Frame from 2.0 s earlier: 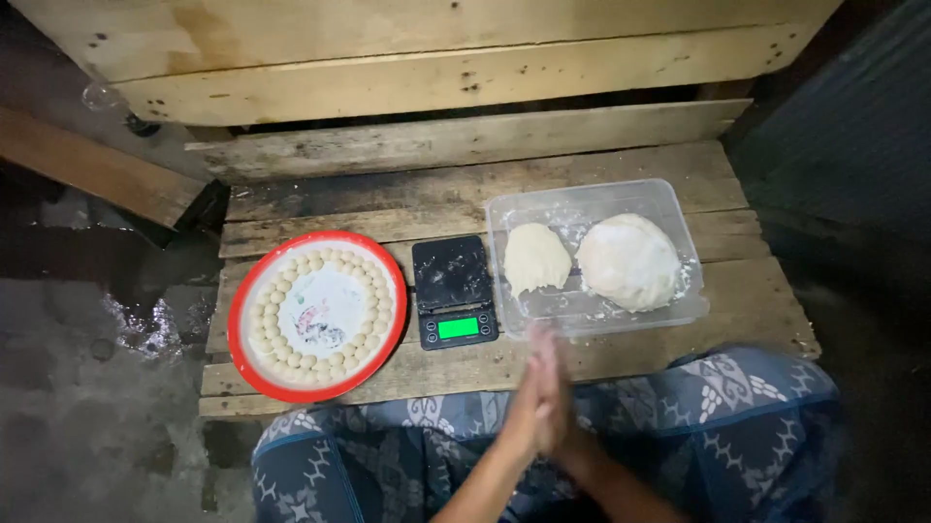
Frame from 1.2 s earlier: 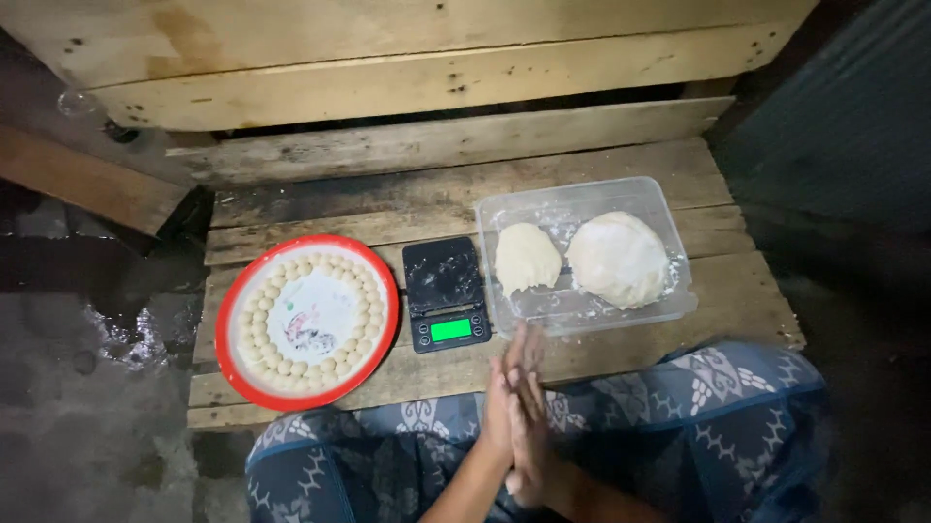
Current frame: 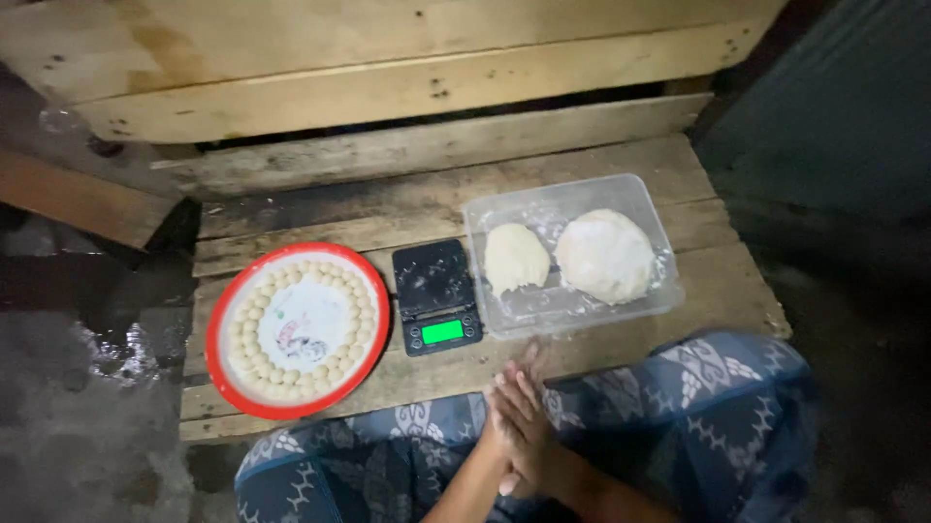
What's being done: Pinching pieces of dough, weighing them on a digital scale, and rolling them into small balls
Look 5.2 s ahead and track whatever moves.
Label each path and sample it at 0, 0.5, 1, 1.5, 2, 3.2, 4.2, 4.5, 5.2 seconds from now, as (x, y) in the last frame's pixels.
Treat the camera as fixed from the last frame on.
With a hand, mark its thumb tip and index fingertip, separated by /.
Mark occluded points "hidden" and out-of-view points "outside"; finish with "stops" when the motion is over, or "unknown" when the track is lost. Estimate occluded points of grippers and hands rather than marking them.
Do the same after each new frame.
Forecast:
small dough ball: hidden hidden hidden (362, 327) (296, 276) hidden hidden hidden hidden
left hand: (502, 387)/(528, 345) (523, 377)/(535, 356) (470, 380)/(505, 362) (378, 327)/(377, 310) (289, 287)/(292, 275) (415, 303)/(401, 292) (538, 351)/(546, 328) (538, 342)/(548, 333) (537, 340)/(546, 341)
right hand: (533, 384)/(547, 352) (528, 368)/(538, 342) (501, 464)/(489, 399) (533, 384)/(539, 333) (502, 372)/(504, 338) (507, 361)/(511, 337) (487, 254)/(493, 245) (498, 267)/(502, 253) (516, 284)/(519, 281)

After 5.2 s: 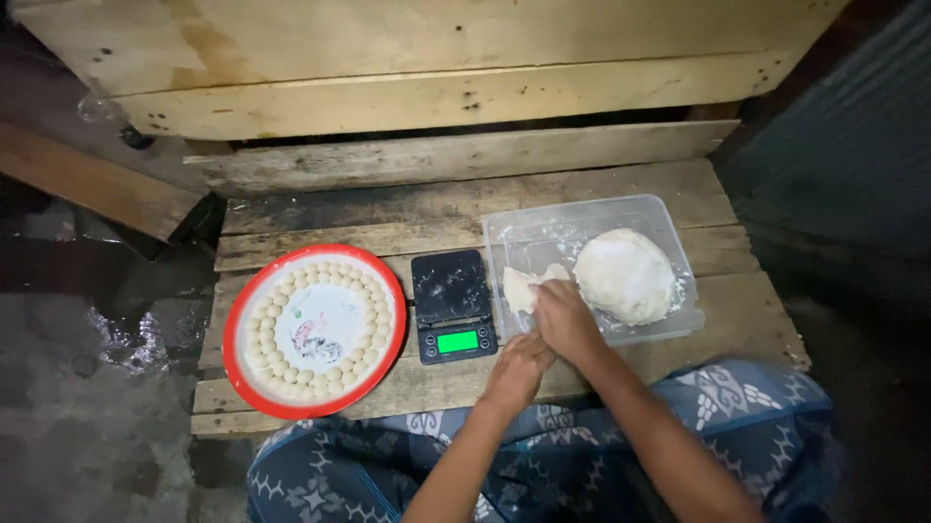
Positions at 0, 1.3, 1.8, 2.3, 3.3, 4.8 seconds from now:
smaller lump of dough: (532, 288) (520, 283) (517, 288) (529, 299) (532, 295) (522, 269)
right hand: (533, 299)/(536, 297) (510, 304)/(516, 289) (501, 279)/(523, 277) (524, 326)/(534, 289) (502, 289)/(527, 263) (498, 265)/(513, 229)

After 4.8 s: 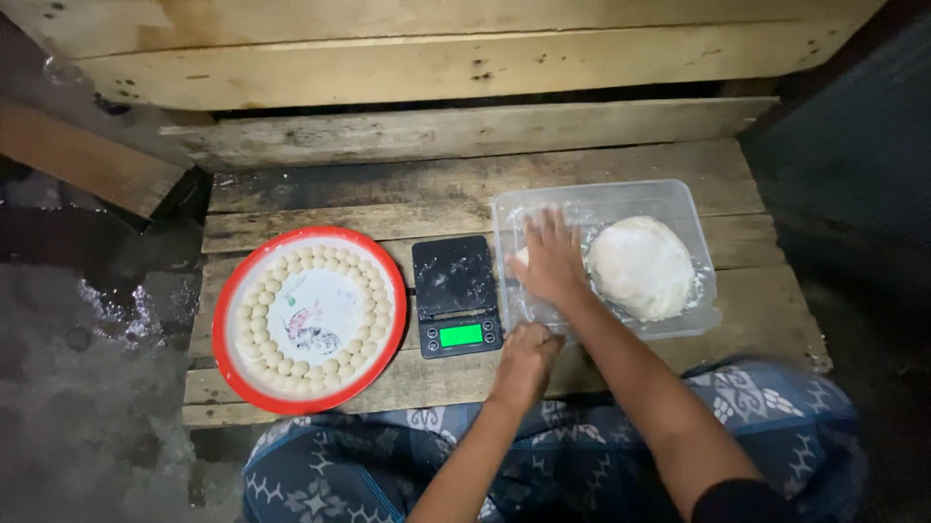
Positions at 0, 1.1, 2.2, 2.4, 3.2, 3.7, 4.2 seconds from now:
smaller lump of dough: (532, 261) (551, 272) stops
right hand: (508, 258)/(525, 219) (631, 327)/(637, 302) (591, 329)/(606, 302) (599, 302)/(619, 277) (577, 312)/(586, 269) (585, 281)/(605, 249) (589, 287)/(611, 249)

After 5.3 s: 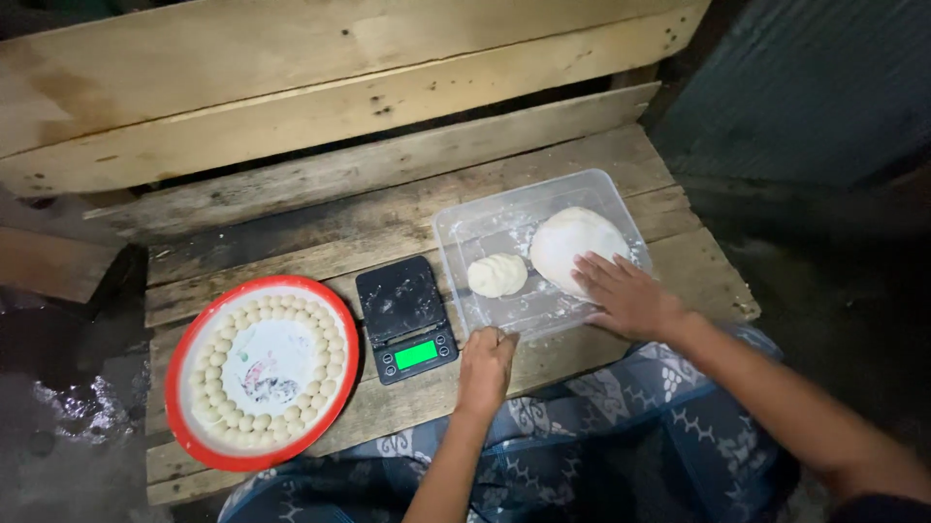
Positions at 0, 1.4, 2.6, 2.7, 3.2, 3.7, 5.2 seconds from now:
right hand: (578, 315)/(571, 270) (526, 267)/(538, 236) (526, 232)/(531, 234) (524, 220)/(527, 218) (532, 204)/(526, 202) (547, 188)/(544, 172) (697, 214)/(702, 210)

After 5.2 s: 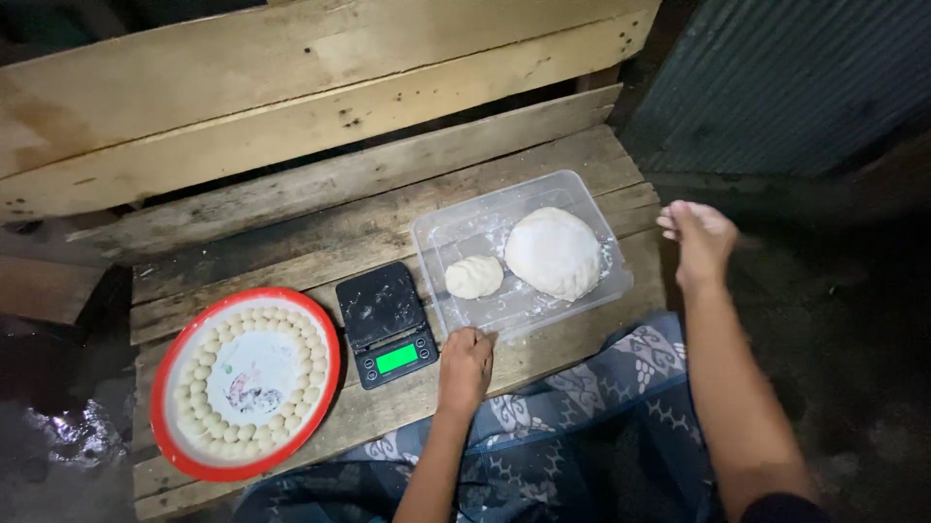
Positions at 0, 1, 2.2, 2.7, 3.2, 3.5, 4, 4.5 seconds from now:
right hand: (664, 208)/(669, 204) (536, 334)/(538, 290) (531, 291)/(513, 263) (533, 288)/(523, 251) (544, 286)/(539, 245) (549, 285)/(548, 270) (545, 297)/(546, 278) (542, 292)/(539, 280)

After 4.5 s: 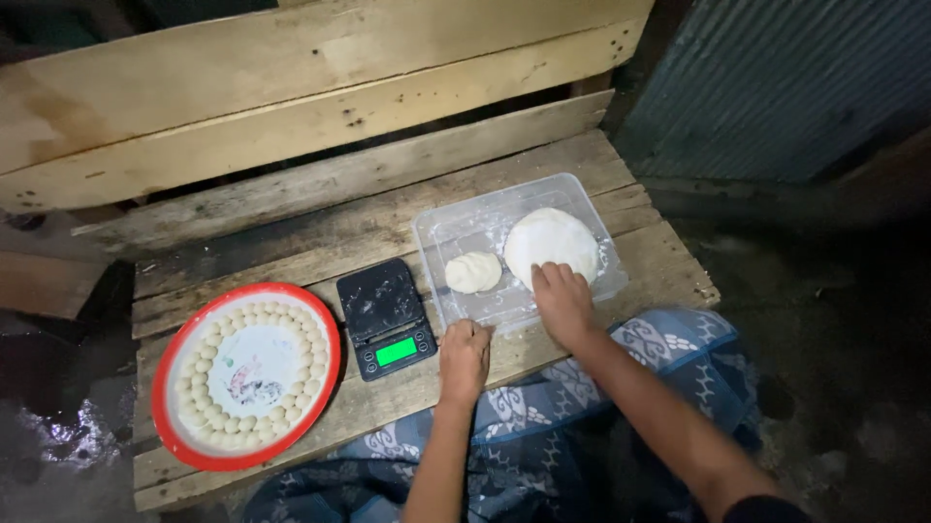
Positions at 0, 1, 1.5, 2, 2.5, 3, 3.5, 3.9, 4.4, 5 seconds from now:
left hand: (488, 335)/(493, 336) (487, 337)/(491, 342) (490, 334)/(494, 334) (490, 335)/(496, 333) (488, 335)/(497, 331) (489, 337)/(498, 332) (489, 336)/(496, 334) (492, 337)/(497, 332) (513, 326)/(509, 333) (515, 329)/(515, 327)
right hand: (538, 287)/(535, 275) (533, 303)/(532, 301) (539, 312)/(547, 281) (551, 294)/(552, 291) (529, 305)/(534, 307) (521, 301)/(514, 294) (557, 277)/(562, 257) (538, 291)/(538, 284) (524, 305)/(528, 304) (540, 293)/(548, 287)

